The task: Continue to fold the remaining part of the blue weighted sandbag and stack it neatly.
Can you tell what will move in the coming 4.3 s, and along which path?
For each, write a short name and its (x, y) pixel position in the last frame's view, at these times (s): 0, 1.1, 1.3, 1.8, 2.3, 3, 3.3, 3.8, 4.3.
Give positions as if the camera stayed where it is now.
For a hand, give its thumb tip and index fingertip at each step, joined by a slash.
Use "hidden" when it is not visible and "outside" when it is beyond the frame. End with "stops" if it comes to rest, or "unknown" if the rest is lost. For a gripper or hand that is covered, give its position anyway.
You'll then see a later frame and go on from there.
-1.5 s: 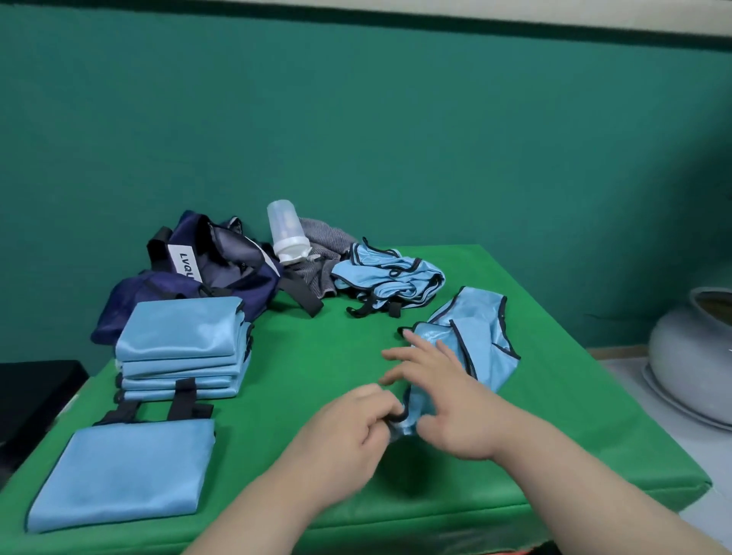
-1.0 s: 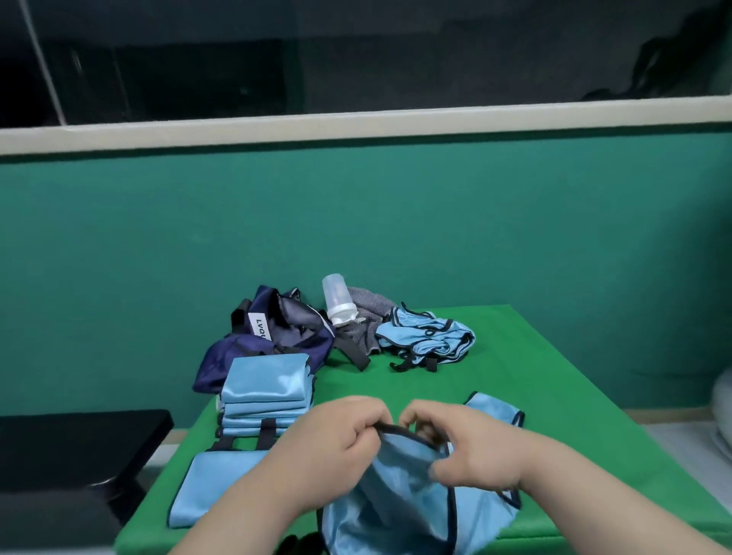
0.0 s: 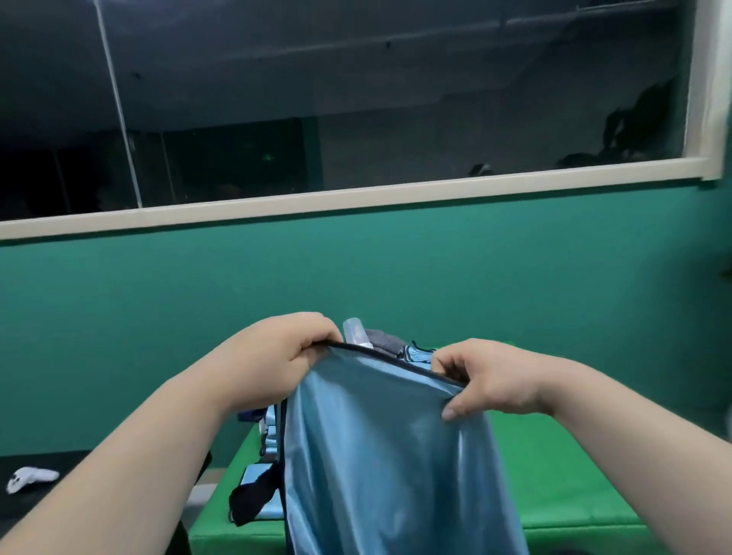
light blue fabric vest with black trim: (389, 463) (405, 472) (402, 478) (406, 455) (416, 452) (413, 332) (417, 280) (446, 391) (462, 494)
left hand: (322, 345)/(341, 352) (259, 365)/(265, 368) (252, 370)/(259, 373) (254, 369)/(258, 369) (285, 363)/(288, 361) (335, 271)/(339, 269) (329, 229)/(335, 226) (335, 394)/(339, 392) (343, 472)/(345, 465)
right hand: (444, 419)/(452, 391) (554, 385)/(539, 381) (549, 380)/(535, 376) (551, 356)/(547, 355) (546, 349)/(544, 347) (491, 262)/(490, 260) (507, 199)/(509, 197) (566, 364)/(567, 356) (584, 436)/(582, 429)

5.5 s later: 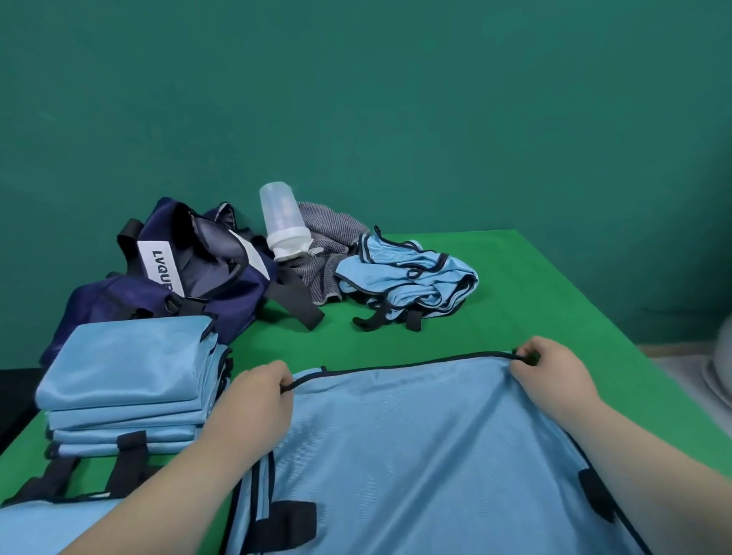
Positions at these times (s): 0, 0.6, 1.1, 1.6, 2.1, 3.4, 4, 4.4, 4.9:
light blue fabric vest with black trim: (423, 463) (426, 469) (431, 457) (439, 451) (436, 453) (410, 448) (397, 453) (402, 447) (418, 482)
left hand: (286, 386)/(290, 392) (298, 400)/(307, 364) (472, 363)/(458, 342) (481, 350)/(494, 349) (479, 355)/(491, 329) (344, 359)/(354, 348) (282, 379)/(282, 385) (279, 368)/(275, 352) (257, 526)/(267, 515)
right hand: (516, 365)/(519, 366) (517, 364)/(518, 364) (527, 376)/(525, 372) (527, 377)/(530, 374) (525, 375)/(528, 374) (416, 361)/(414, 352) (340, 375)/(345, 374) (328, 363)/(335, 356) (298, 433)/(289, 427)

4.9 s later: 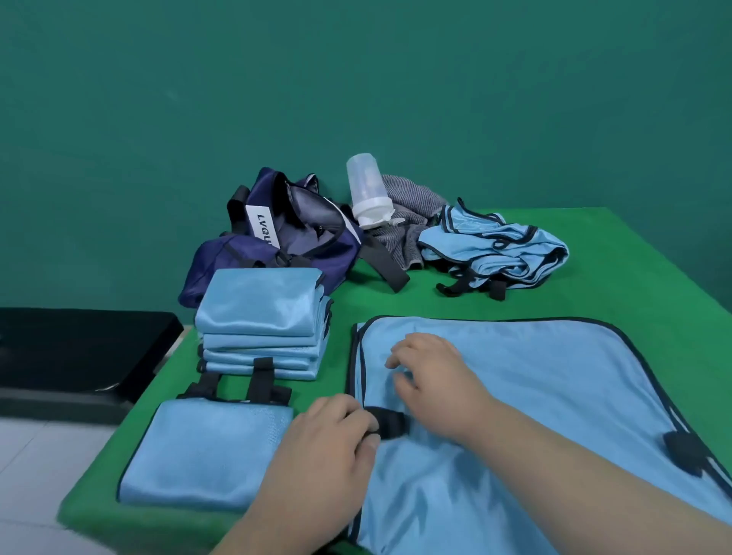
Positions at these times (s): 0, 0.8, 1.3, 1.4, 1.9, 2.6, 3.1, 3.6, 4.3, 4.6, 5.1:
light blue fabric vest with black trim: (515, 423) (531, 463) (526, 460) (527, 460) (519, 455) stops
left hand: (378, 435)/(379, 432) (339, 543)/(350, 516) outside/(351, 522) (355, 536)/(370, 504) (339, 504)/(351, 418) (396, 514)/(403, 479) (564, 471)/(556, 419) (573, 490)/(554, 426) outside/(526, 546) outside (344, 552)/(345, 546)
right hand: (401, 371)/(388, 369) (387, 470)/(387, 412) (386, 467)/(380, 403) (385, 467)/(389, 394) (407, 466)/(417, 386) (487, 427)/(473, 380) (611, 476)/(602, 417) (701, 503)/(668, 420) outside/(636, 521) outside/(641, 534) outside

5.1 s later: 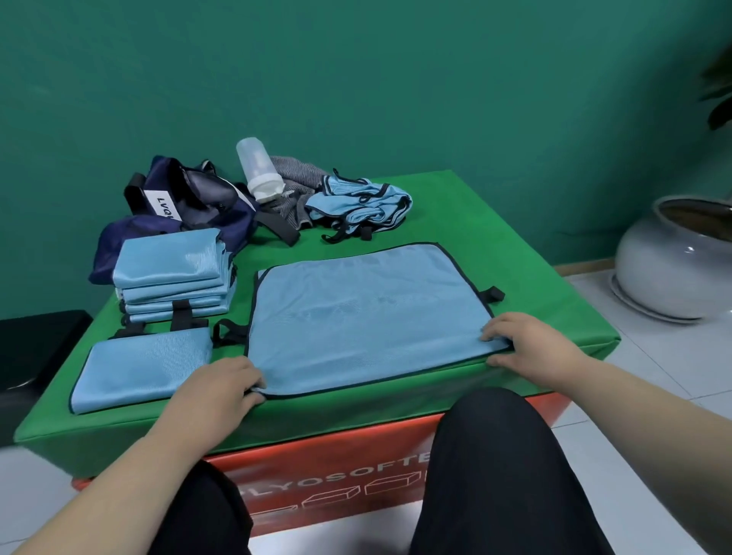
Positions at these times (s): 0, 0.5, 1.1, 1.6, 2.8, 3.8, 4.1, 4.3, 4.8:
light blue fabric vest with black trim: (366, 318) (366, 317) (396, 346) (383, 338) (363, 313) stops
left hand: (259, 402)/(258, 397) (243, 389)/(255, 384) (245, 408)/(249, 405) (245, 358)/(251, 351) (305, 331)/(301, 302) (280, 339)/(293, 325) (292, 372)/(294, 362) (288, 374)/(278, 366) (264, 357)/(278, 359)
right hand: (489, 361)/(481, 339) (510, 356)/(498, 350) (572, 354)/(569, 350) (525, 307)/(527, 305) (428, 301)/(433, 272) (318, 348)/(314, 340) (320, 347)/(316, 338) (318, 346)/(315, 337) (301, 376)/(295, 368)

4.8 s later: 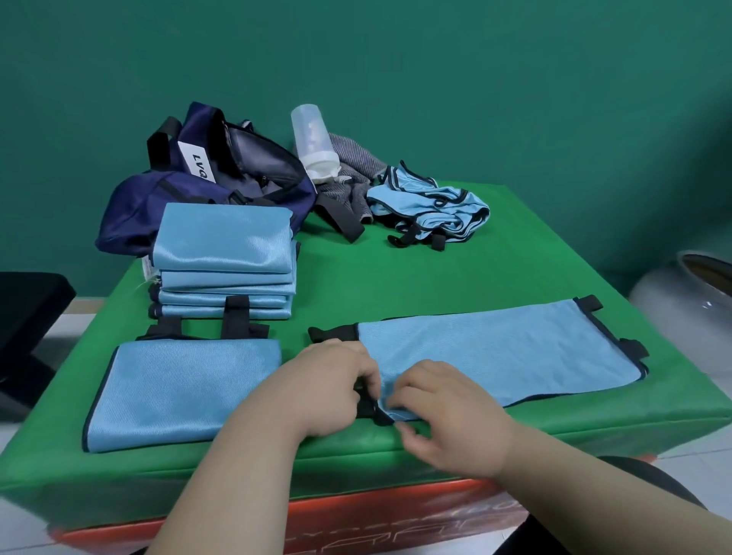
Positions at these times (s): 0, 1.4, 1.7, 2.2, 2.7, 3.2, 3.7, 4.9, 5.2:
light blue fabric vest with black trim: (492, 357) (512, 367) (529, 354) (533, 354) (494, 363) (494, 372) (504, 368) outside (648, 393)
left hand: (354, 391)/(379, 399) (419, 381)/(429, 326) (457, 390)/(454, 325) (472, 357)/(465, 324) (438, 325)/(415, 283) (436, 327)/(414, 309) (441, 348)/(433, 323) unknown
right hand: (399, 421)/(390, 409) (501, 330)/(511, 332) (543, 307)/(547, 308) (549, 295)/(557, 297) (506, 327)/(512, 283) (515, 313)/(541, 303) (520, 309)/(538, 304) unknown

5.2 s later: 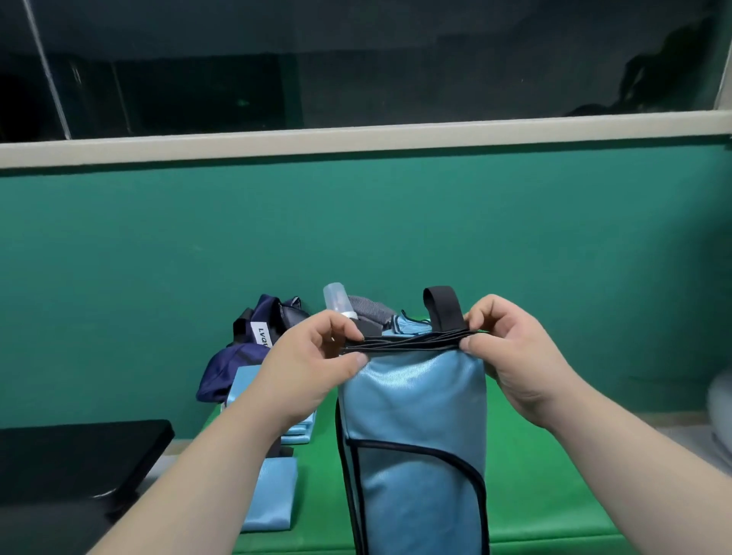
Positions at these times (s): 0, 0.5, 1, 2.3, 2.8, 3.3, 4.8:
light blue fabric vest with black trim: (414, 458) (411, 433) (415, 431) (428, 462) (425, 464) (422, 462) (414, 452)
left hand: (369, 360)/(363, 341) (373, 362)/(372, 354) (381, 372)/(380, 367) (449, 537)/(459, 511) (468, 545)/(454, 506) (387, 504)/(384, 479) (394, 515)/(394, 488)
right hand: (463, 348)/(475, 332) (428, 355)/(432, 348) (426, 369)/(427, 366) (492, 508)/(493, 501) (488, 514)/(488, 506) (485, 542)/(477, 526) (472, 552)/(453, 501)

